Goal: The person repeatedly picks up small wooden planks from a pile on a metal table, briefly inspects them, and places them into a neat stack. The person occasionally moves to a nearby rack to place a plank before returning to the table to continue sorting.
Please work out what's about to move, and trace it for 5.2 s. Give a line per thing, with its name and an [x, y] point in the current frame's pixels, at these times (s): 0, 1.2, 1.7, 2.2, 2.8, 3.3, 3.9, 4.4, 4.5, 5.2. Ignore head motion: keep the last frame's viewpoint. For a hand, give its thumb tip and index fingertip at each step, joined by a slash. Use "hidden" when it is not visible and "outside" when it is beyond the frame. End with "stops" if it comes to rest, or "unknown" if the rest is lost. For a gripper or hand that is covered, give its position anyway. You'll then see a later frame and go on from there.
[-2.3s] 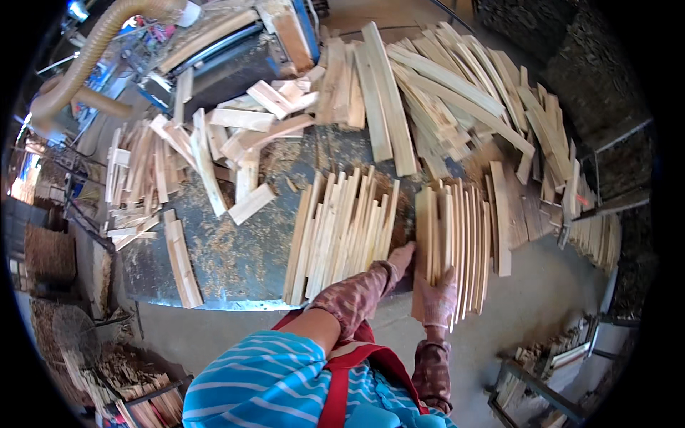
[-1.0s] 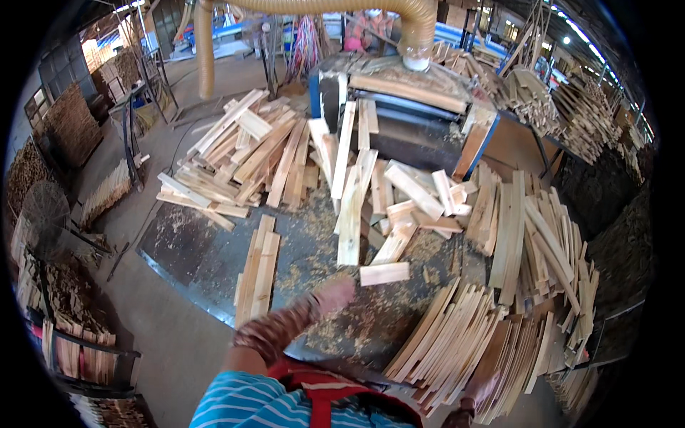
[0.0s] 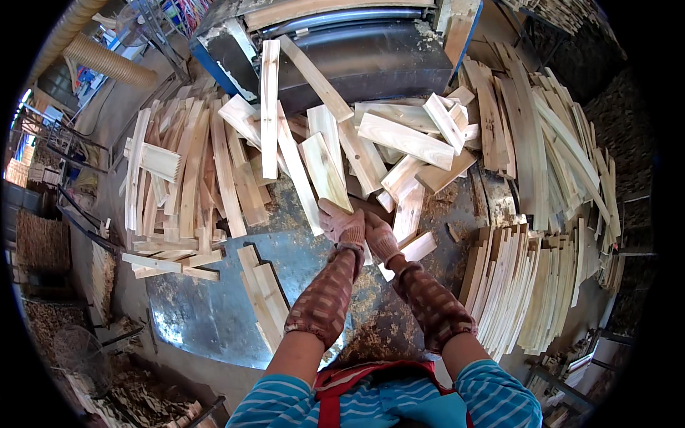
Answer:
pair of wide pale planks: [342, 166] [406, 277] [463, 279] [536, 292] [525, 295] [530, 300] stops
reddish-brown wooden plank: [447, 171] [447, 171] [447, 171] [447, 171] [439, 166] [407, 204] [438, 240] [441, 224] [418, 235] [431, 250]
pale yellowish wooden plank: [406, 140] [406, 140] [406, 140] [406, 140] [406, 140] [406, 140] [395, 139] [400, 184] [411, 218] [437, 251]
left hand: [357, 211]/[321, 202] [376, 282]/[396, 279] [449, 282]/[457, 275] [530, 302]/[524, 282] [414, 185]/[412, 158] [397, 251]/[386, 231] [385, 156]/[384, 126] [397, 218]/[371, 206] [405, 242]/[388, 242] [399, 189]/[394, 150]
right hand: [362, 224]/[362, 214] [424, 348]/[414, 337] [459, 348]/[486, 323] [526, 328]/[537, 312] [522, 328]/[539, 313] [511, 259]/[512, 245] [440, 244]/[436, 240] [450, 228]/[437, 230] [431, 239]/[419, 240] [433, 266]/[425, 253]

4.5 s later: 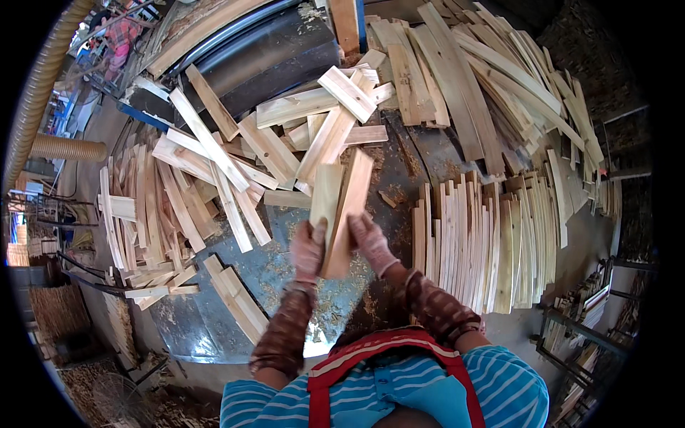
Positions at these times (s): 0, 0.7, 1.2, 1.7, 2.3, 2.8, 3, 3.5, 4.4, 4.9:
reddish-brown wooden plank: [349, 212] [366, 224] [498, 217] [450, 230] [443, 246] [451, 252] [454, 251] [463, 249] [464, 254] [460, 257]
pale yellowish wooden plank: [325, 200] [363, 225] [500, 219] [458, 237] [449, 251] [457, 259] stops
long pinkish wooden plank: [333, 133] [353, 129] [359, 212] [397, 257] [389, 222] [450, 244] [486, 250] [496, 259] [490, 257] [490, 257]
short pale plank with jagged end: [342, 241] [342, 241] [342, 241] [342, 241] [342, 241] [342, 241] [342, 241] [330, 249] [316, 247] [328, 209]
left hand: [327, 224]/[316, 226] [321, 173]/[302, 139] [303, 243]/[307, 225] [356, 271]/[356, 257] [353, 257]/[337, 234] [409, 269]/[403, 252] [451, 283]/[448, 263] [334, 259]/[324, 245] [312, 247]/[314, 242] [325, 213]/[327, 210]
right hand: [355, 215]/[352, 217] [363, 241]/[360, 228] [489, 258]/[505, 235] [449, 262]/[457, 240] [454, 261]/[452, 255] [465, 265]/[465, 254] [459, 265]/[472, 243] [503, 276]/[506, 272] [463, 256]/[462, 252] [421, 190]/[424, 167]

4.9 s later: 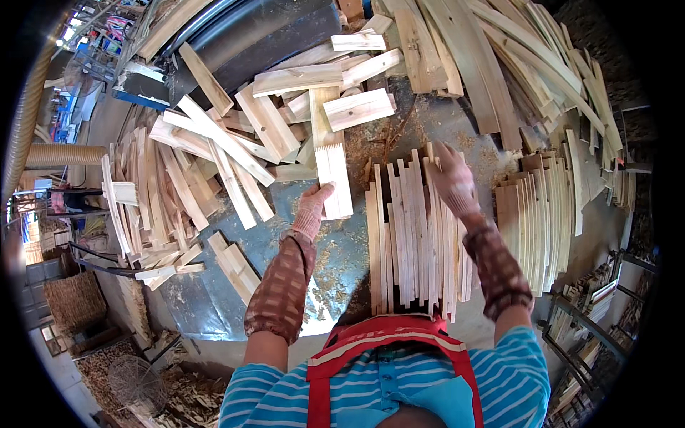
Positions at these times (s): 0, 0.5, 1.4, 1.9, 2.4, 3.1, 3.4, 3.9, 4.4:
short pale plank with jagged end: [334, 182] [327, 182] [283, 245] hidden hidden hidden hidden hidden hidden
short wide pale plank: [359, 109] [353, 105] [375, 230] [503, 233] [505, 210] [501, 228] [500, 235] [497, 246] [497, 246]
long wide yellowish plank with knot: [327, 134] [327, 134] [327, 134] [327, 134] [327, 134] [316, 213] [341, 225] [412, 207] [496, 204]
wide pink-streaked plank: [268, 121] [268, 121] [268, 121] [268, 121] [267, 121] [280, 246] [303, 261] [360, 226] hidden
left hand: [331, 186]/[333, 183] [315, 186]/[322, 183] [280, 256]/[283, 247] [160, 205]/[157, 198] [291, 140]/[286, 143] [315, 252]/[319, 239] [340, 263]/[341, 247] [368, 247]/[365, 226] [473, 255]/[482, 230]
right hand: [434, 165]/[438, 140] [369, 104]/[364, 95] [387, 226]/[381, 223] [502, 239]/[504, 236] [490, 208]/[503, 191] [333, 224]/[331, 207] [346, 242]/[348, 219] [425, 238]/[416, 218] [481, 228]/[504, 191]

